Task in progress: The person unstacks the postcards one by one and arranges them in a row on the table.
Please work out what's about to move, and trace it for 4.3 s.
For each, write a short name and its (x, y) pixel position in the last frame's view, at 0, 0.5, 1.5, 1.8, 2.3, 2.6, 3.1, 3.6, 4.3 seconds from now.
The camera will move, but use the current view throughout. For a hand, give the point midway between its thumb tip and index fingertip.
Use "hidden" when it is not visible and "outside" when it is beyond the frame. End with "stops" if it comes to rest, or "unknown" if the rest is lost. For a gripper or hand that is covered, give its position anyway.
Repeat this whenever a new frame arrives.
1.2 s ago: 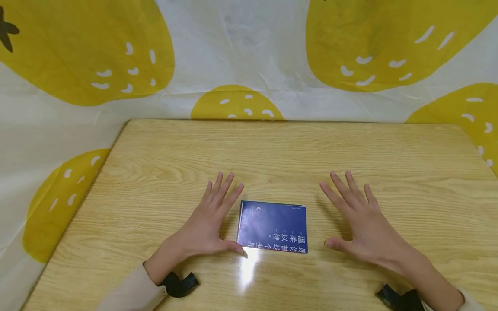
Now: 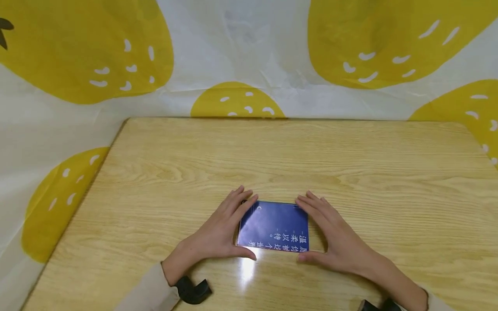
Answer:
blue postcard with white text: (273, 226) (273, 226) (274, 224) (275, 224) (270, 218) (265, 212) (256, 195) (235, 180) (213, 161)
left hand: (261, 228) (260, 227) (261, 225) (260, 224) (255, 219) (249, 214) (226, 194) (210, 181) (189, 164)
right hand: (302, 232) (301, 232) (302, 230) (304, 232) (303, 225) (299, 219) (289, 200) (269, 184) (243, 165)

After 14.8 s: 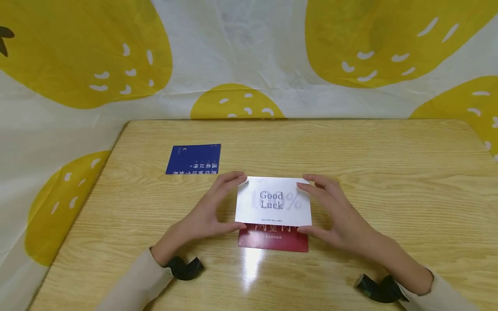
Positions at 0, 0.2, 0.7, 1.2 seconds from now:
white Good Luck postcard: (272, 200) (271, 193) (268, 176) (263, 161)
left hand: (250, 203) (249, 196) (245, 178) (241, 162)
right hand: (304, 208) (303, 201) (297, 182) (291, 166)

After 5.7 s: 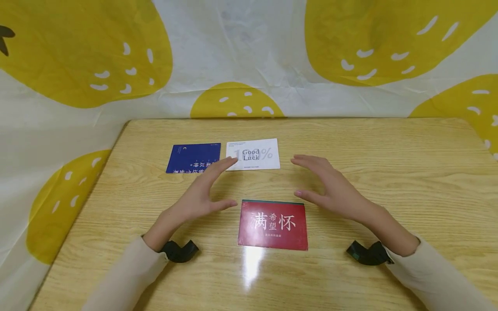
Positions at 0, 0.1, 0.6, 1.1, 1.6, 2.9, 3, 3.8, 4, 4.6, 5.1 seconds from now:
left hand: (241, 182) (242, 188) (251, 215) (255, 221) stops
right hand: (299, 178) (301, 183) (305, 207) (302, 223) (302, 229) stops

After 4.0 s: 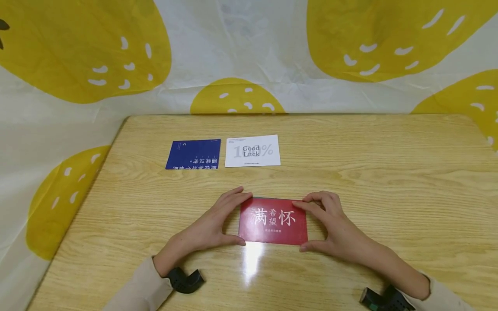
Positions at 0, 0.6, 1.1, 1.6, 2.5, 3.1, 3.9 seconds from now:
red postcard with white characters: (273, 221) (273, 220) (274, 222) (274, 219) (295, 185) (311, 160) (315, 149)
right hand: (301, 227) (301, 227) (302, 226) (303, 224) (329, 193) (347, 167) (346, 152)

